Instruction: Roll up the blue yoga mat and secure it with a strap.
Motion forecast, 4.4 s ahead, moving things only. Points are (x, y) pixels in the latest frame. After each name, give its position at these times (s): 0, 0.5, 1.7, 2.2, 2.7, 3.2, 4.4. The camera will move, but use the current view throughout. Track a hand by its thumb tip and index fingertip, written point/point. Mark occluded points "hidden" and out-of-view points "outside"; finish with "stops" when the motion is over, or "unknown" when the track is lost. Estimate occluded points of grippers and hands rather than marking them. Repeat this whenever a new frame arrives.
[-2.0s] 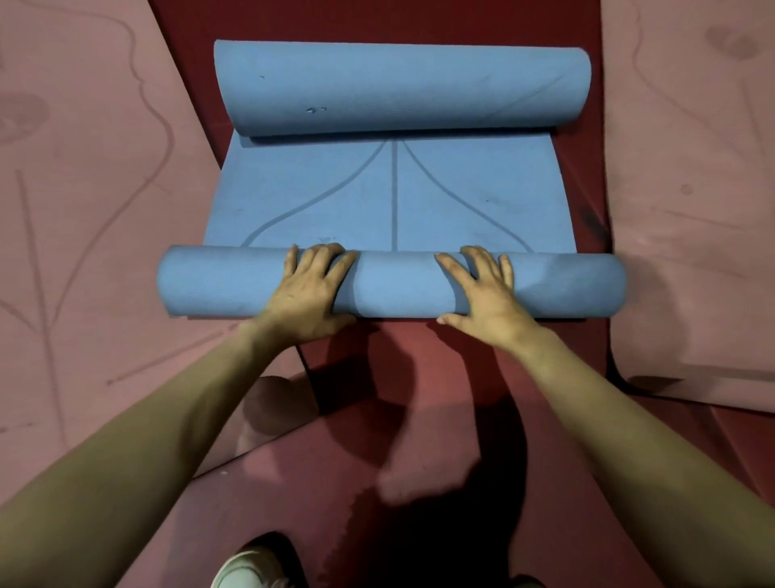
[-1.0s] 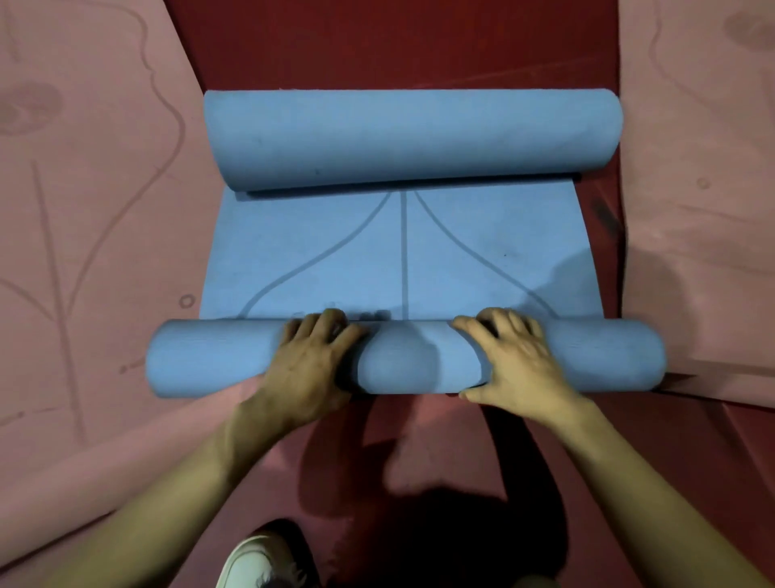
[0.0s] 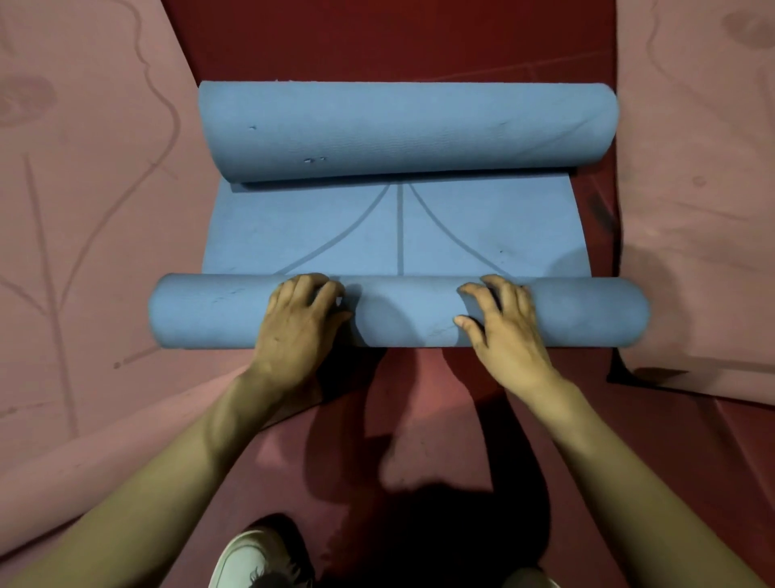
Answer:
blue yoga mat: (401, 236) (401, 222) (399, 210) (406, 282) (405, 259) (406, 252) (408, 249)
left hand: (345, 309)/(335, 297) (353, 284)/(331, 257) (347, 302)/(322, 238) (350, 388)/(319, 323) (347, 322)/(326, 295) (350, 315)/(331, 268) (345, 317)/(325, 253)
right hand: (460, 313)/(465, 291) (455, 264)/(478, 245) (457, 305)/(460, 231) (476, 388)/(472, 304) (477, 326)/(476, 279) (476, 285)/(472, 271) (448, 318)/(452, 249)

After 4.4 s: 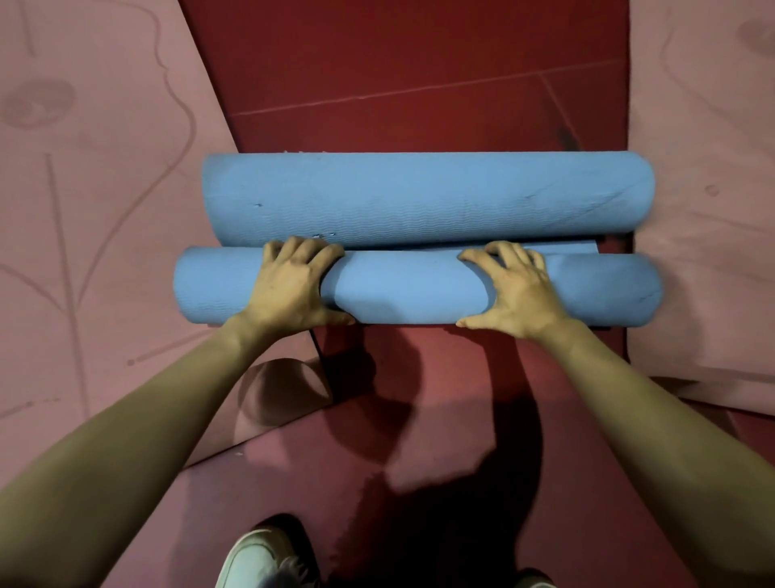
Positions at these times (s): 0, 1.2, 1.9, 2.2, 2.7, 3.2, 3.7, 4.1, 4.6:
blue yoga mat: (419, 255) (421, 245) (420, 236) (420, 238) (425, 301) (425, 276) (425, 238) (425, 231) (425, 242)
left hand: (356, 320)/(337, 257) (347, 252)/(330, 249) (355, 294)/(333, 228) (355, 298)/(336, 231) (342, 368)/(333, 293) (348, 346)/(341, 274) (356, 261)/(332, 228) (356, 289)/(332, 215) (347, 302)/(335, 229)
right hand: (458, 323)/(463, 255) (471, 290)/(471, 252) (460, 300)/(458, 222) (461, 304)/(457, 224) (467, 374)/(462, 292) (468, 244)/(477, 206) (454, 300)/(471, 223) (464, 296)/(468, 212) (469, 309)/(467, 227)

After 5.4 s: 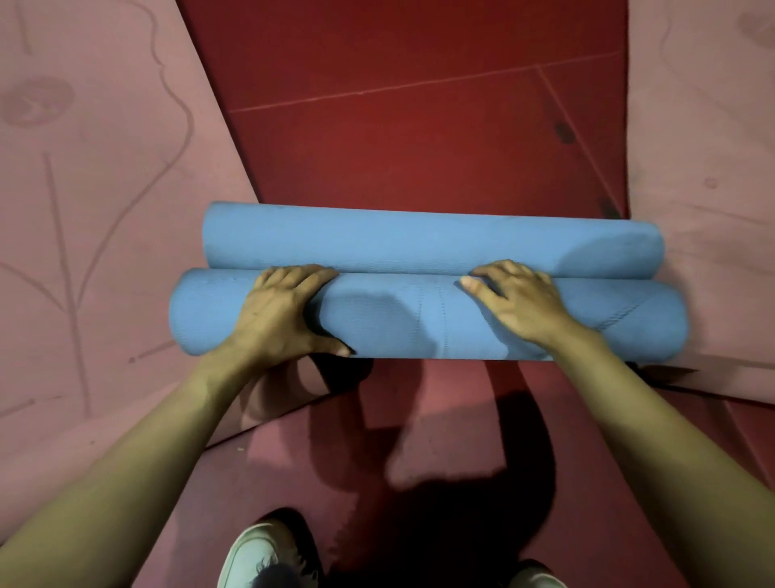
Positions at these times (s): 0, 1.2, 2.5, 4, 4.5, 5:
blue yoga mat: (429, 293) (423, 232) (420, 299) (418, 259) (420, 317) (420, 274)
left hand: (349, 353)/(335, 272) (359, 282)/(351, 204) (360, 360)/(340, 282) (355, 301)/(347, 226) (344, 367)/(343, 281) (348, 258)/(343, 246)
right hand: (457, 284)/(470, 265) (457, 289)/(463, 201) (445, 264)/(463, 213) (453, 311)/(447, 225) (456, 374)/(452, 280) (462, 273)/(461, 248)

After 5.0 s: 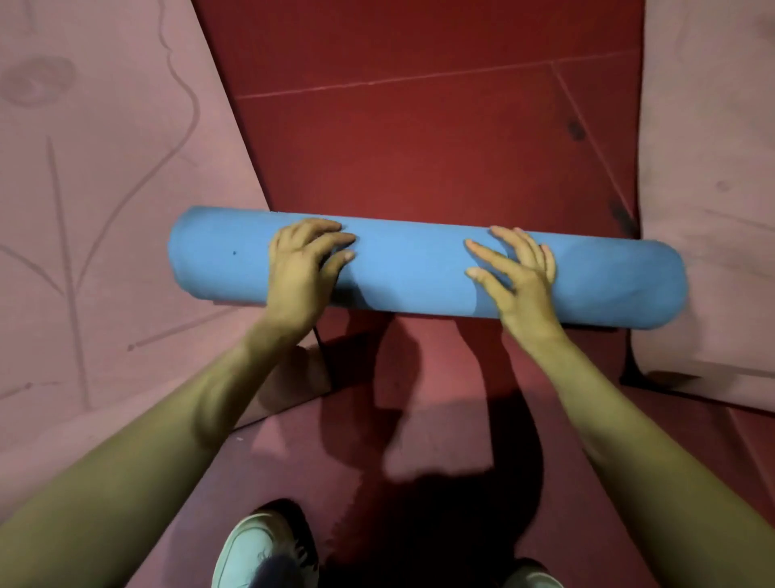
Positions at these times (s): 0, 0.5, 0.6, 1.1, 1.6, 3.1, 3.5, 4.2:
blue yoga mat: (426, 268) (426, 244) (427, 241) (428, 247) (434, 304) (358, 270) (334, 272) (362, 284)
left hand: (354, 250)/(349, 237) (388, 282)/(367, 191) (387, 285)/(374, 191) (372, 290)/(373, 208) (365, 358)/(373, 263) (359, 323)/(356, 234) (396, 336)/(410, 254) (473, 367)/(490, 289)
right hand: (469, 268)/(468, 243) (450, 291)/(460, 200) (450, 286)/(459, 193) (452, 292)/(457, 202) (458, 350)/(461, 256) (464, 327)/(485, 248) (457, 342)/(477, 266) (573, 452)/(577, 419)

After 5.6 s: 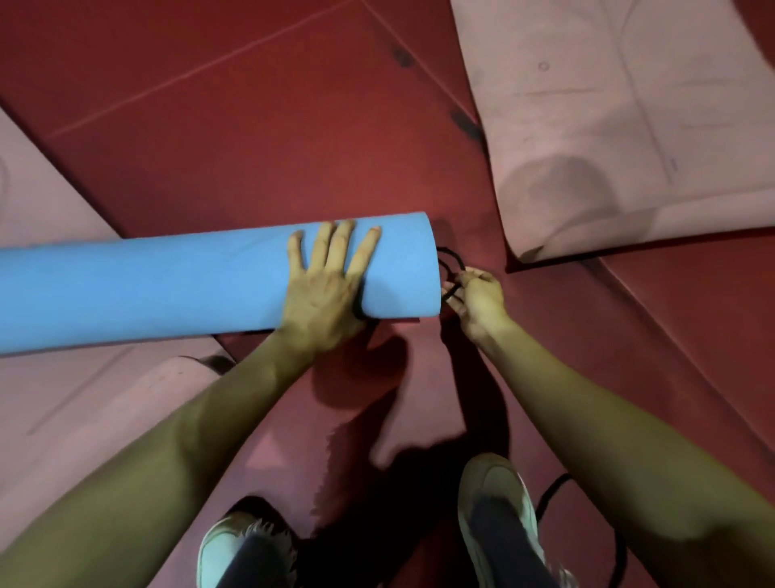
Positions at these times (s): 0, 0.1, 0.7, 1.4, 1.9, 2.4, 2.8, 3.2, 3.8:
blue yoga mat: (200, 285) (204, 291) (209, 283) (194, 297) (187, 292) (298, 290) (297, 277) (318, 279) (302, 234)
black elastic loop strap: (453, 269) (446, 287) (450, 294) (423, 276) (404, 280) (387, 237) (393, 221) (367, 233) (328, 201)
left hand: (365, 315)/(365, 229) (364, 325)/(370, 243) (363, 315)/(367, 233) (355, 312)/(355, 266) (272, 339)/(271, 247) (400, 327)/(372, 241) (309, 326)/(289, 236) (328, 313)/(309, 237) (301, 279)/(273, 194)
right hand: (461, 279)/(461, 272) (448, 287)/(446, 279) (452, 287)/(450, 286) (401, 219)/(386, 214) (383, 223)/(370, 216) (404, 220)/(394, 213) (387, 248)/(388, 225) (365, 264)/(366, 251) (328, 246)/(327, 229)

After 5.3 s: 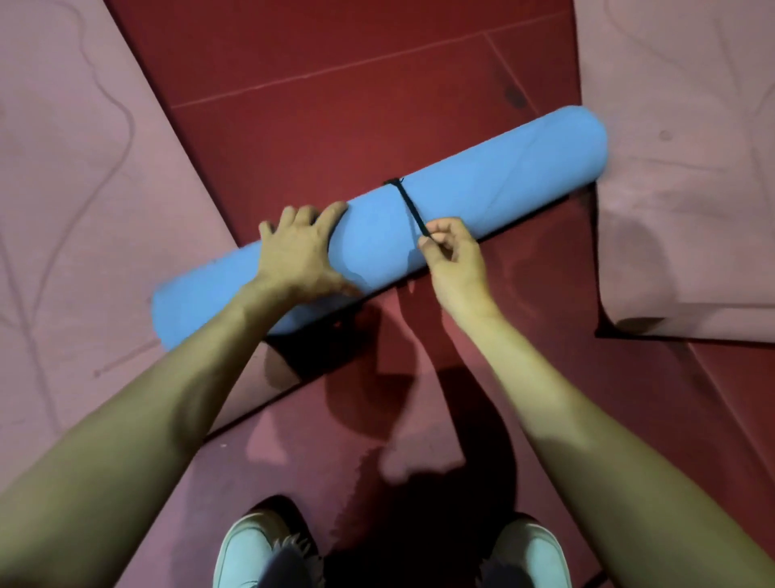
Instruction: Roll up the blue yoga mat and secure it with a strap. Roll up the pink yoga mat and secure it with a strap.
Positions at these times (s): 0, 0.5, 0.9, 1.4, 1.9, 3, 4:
blue yoga mat: (387, 234) (370, 213) (381, 218) (328, 167) (332, 175) (375, 141) (375, 141)
black elastic loop strap: (413, 212) (379, 207) stops
pink yoga mat: (695, 152) (695, 152) (695, 152) (695, 152) (695, 152) (695, 152) outside
left hand: (356, 289)/(342, 204) (336, 259)/(294, 202) (338, 248)/(299, 207) (312, 234)/(265, 195) (259, 230)/(258, 228) (527, 327)/(521, 284) (483, 299)/(471, 299)
right hand: (422, 241)/(424, 230) (398, 302)/(400, 284) (380, 250)/(389, 252) (341, 204)/(350, 182) (303, 256)/(340, 209) (594, 303)/(581, 272) (677, 350)/(700, 296)

